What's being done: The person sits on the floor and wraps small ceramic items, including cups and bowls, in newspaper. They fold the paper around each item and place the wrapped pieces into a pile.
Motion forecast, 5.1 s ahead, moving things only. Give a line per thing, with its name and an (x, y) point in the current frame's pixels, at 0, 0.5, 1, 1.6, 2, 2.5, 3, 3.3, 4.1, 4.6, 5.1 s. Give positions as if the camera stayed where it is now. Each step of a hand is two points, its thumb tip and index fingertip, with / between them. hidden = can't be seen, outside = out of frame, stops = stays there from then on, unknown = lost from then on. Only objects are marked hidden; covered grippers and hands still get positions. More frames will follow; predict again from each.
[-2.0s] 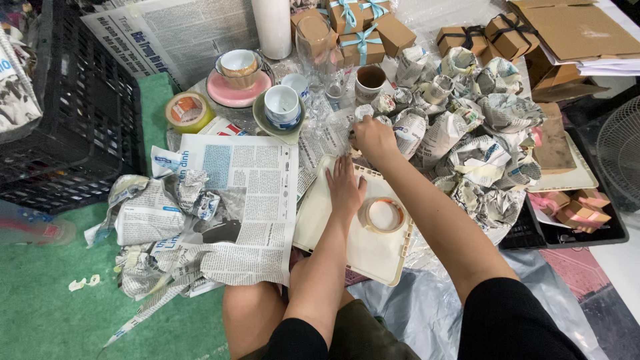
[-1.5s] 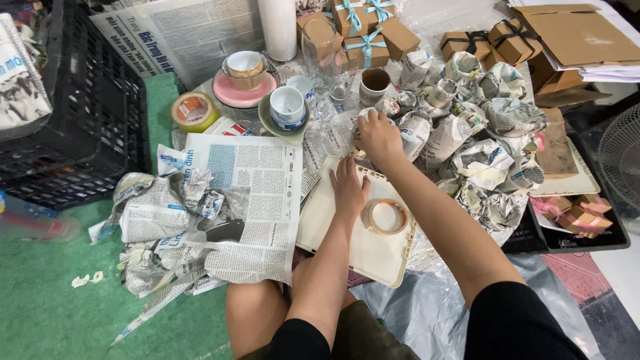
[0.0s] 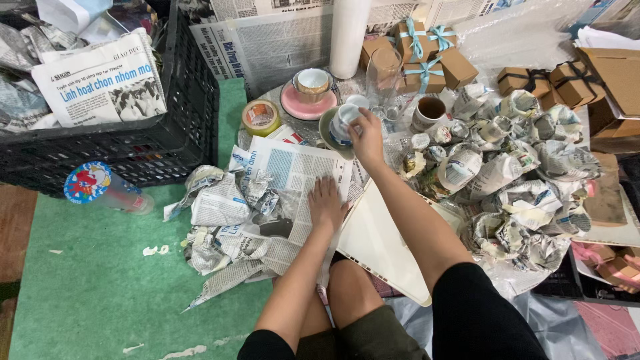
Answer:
small white and blue ceramic cup: (347, 119) (390, 200) (395, 214) (401, 213) stops
large newspaper sheet with blue headlines: (298, 205) (291, 207) (285, 203) (308, 194) (335, 218) (375, 229) (482, 181) (470, 180) (264, 143) (245, 130) (291, 156)
left hand: (349, 202)/(329, 177) (333, 202)/(330, 205) (312, 203)/(306, 205) (325, 238)/(321, 224) (294, 213)/(276, 195) (263, 218)/(267, 211) (287, 224)/(294, 223) (257, 199)/(257, 188) (49, 224)/(58, 212) (204, 235)/(209, 228) (255, 236)/(258, 234)
right hand: (347, 128)/(353, 126) (387, 215)/(393, 212) (378, 227)/(393, 206) (333, 234)/(331, 215) (372, 227)/(365, 230) (433, 217)/(420, 215) (569, 158)/(538, 132) (565, 140)/(548, 128) (434, 70)/(454, 36) (407, 246)/(376, 188) (371, 231)/(370, 223)

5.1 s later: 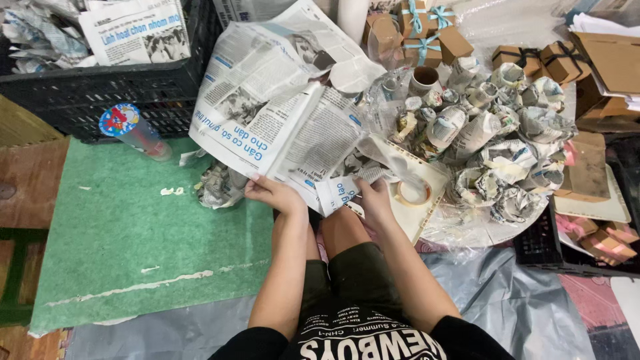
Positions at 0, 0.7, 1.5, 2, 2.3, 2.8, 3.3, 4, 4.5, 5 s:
small white and blue ceramic cup: (388, 170) (388, 170) (388, 170) (388, 170) (388, 170) (388, 172) (416, 175) (373, 184) (374, 185) (371, 191)
large newspaper sheet with blue headlines: (290, 115) (285, 122) (290, 118) (292, 116) (291, 120) (288, 116) (291, 120) (291, 124) (297, 126) (298, 125)
thin orange-rimmed tape roll: (412, 190) (412, 190) (412, 190) (427, 186) (443, 174) stops
left hand: (255, 177)/(258, 179) (269, 182)/(265, 176) (350, 200)/(324, 176) (348, 184)/(346, 178) (352, 189)/(354, 180) (363, 192)/(361, 179) (382, 211)/(386, 200) (372, 206)/(371, 193) (374, 199)/(374, 194) (364, 190)/(362, 187)
right hand: (359, 182)/(359, 177) (361, 184)/(373, 174) (390, 173)/(389, 166) (412, 206)/(410, 195) (416, 192)/(416, 187) (385, 189)/(393, 178) (414, 194)/(422, 191) (378, 204)/(381, 189) (398, 208)/(408, 196) (379, 212)/(384, 188)

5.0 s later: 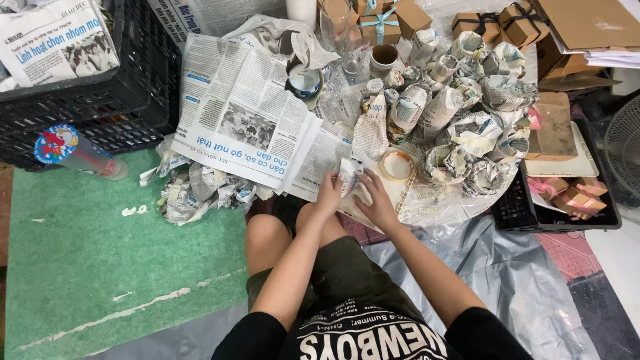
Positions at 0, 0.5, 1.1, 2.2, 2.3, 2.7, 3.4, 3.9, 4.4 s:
small white and blue ceramic cup: (347, 177) (333, 174) (346, 176) (342, 170) (344, 169) (330, 175) (345, 175) (339, 174) (340, 172)
left hand: (341, 176)/(339, 174) (327, 172)/(329, 172) (349, 187)/(346, 184) (344, 175)/(340, 172) (344, 174)/(340, 170) (338, 170)/(332, 160) (345, 193)/(344, 177) (335, 191)/(337, 185) (306, 182)/(307, 180)
right hand: (357, 198)/(358, 174) (347, 189)/(336, 164) (378, 160)/(385, 152) (379, 153)/(380, 152) (373, 154)/(374, 153) (351, 191)/(346, 175) (365, 183)/(371, 163) (350, 200)/(343, 180) (347, 190)/(345, 182)

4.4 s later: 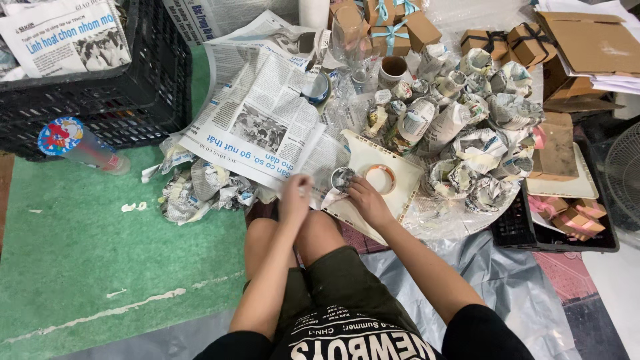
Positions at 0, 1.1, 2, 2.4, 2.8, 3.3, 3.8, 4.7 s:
small white and blue ceramic cup: (343, 180) (346, 177) (342, 182) (338, 187) (340, 185) (345, 183) (343, 181) (355, 185)
large newspaper sheet with blue headlines: (266, 118) (271, 114) (271, 105) (271, 106) (272, 105) (275, 106) (269, 106) (271, 112)
left hand: (309, 188)/(309, 186) (309, 178)/(311, 180) (341, 176)/(334, 167) (334, 203)/(336, 181) (334, 195)/(334, 188) (333, 192)/(335, 181) (344, 191)/(337, 177) (333, 183)/(329, 172)
right hand: (349, 198)/(348, 190) (350, 194)/(350, 187) (338, 203)/(340, 189) (342, 191)/(341, 186) (341, 204)/(342, 192) (355, 188)/(360, 175) (339, 207)/(346, 185) (360, 206)/(355, 200)

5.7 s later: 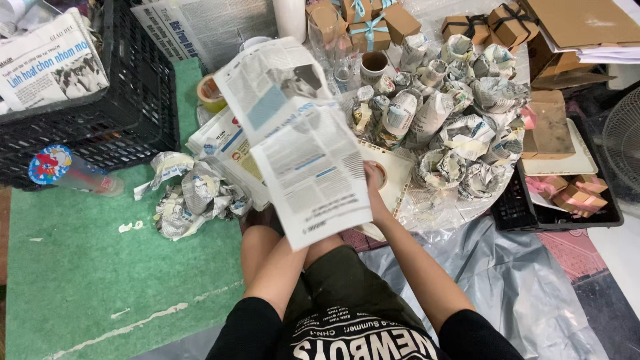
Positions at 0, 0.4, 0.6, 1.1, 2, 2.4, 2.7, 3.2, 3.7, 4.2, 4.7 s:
small white and blue ceramic cup: hidden hidden hidden hidden hidden (352, 181) (347, 182) (346, 181) (339, 188) (339, 190) (345, 190)
large newspaper sheet with blue headlines: (298, 145) (309, 102) (310, 102) (314, 104) (327, 113) (372, 104) (355, 91) (344, 63) (323, 108) stops
left hand: (332, 192)/(327, 177) (344, 190)/(341, 173) (344, 190)/(341, 174) (341, 182)/(342, 167) (345, 182)/(343, 167) (348, 181)/(346, 169) (351, 196)/(343, 177) (348, 197)/(345, 197) (345, 194)/(343, 187) (348, 200)/(341, 179) (347, 199)/(340, 188)
right hand: (347, 195)/(361, 165) (359, 157)/(358, 142) (360, 153)/(361, 141) (347, 156)/(351, 148) (353, 159)/(360, 156) (415, 119)/(406, 118) (372, 102)/(364, 103) (342, 132)/(344, 136) (355, 218)/(351, 188) (358, 193)/(358, 176) (355, 205)/(355, 184)

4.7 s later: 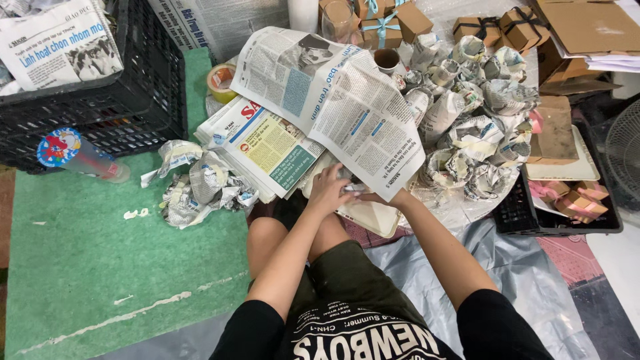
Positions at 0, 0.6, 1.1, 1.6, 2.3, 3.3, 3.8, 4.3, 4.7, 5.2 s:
small white and blue ceramic cup: (351, 186) (341, 180) (339, 179) (341, 181) (345, 189) (346, 196) (344, 194) (349, 182) (350, 183) (364, 192)
left hand: (354, 195)/(347, 184) (347, 186)/(344, 181) (347, 190)/(325, 173) (338, 176)/(335, 168) (341, 184)/(339, 173) (350, 199)/(343, 198) (348, 195)/(341, 178) (343, 189)/(333, 162) (337, 182)/(340, 164) (354, 195)/(347, 175)
right hand: (361, 201)/(361, 181) (358, 196)/(358, 181) (361, 189)/(356, 179) (362, 180)/(356, 168) (365, 185)/(358, 171) (365, 198)/(359, 183) (353, 200)/(354, 199) (351, 187)/(358, 178) (350, 186)/(360, 178) (379, 196)/(382, 177)

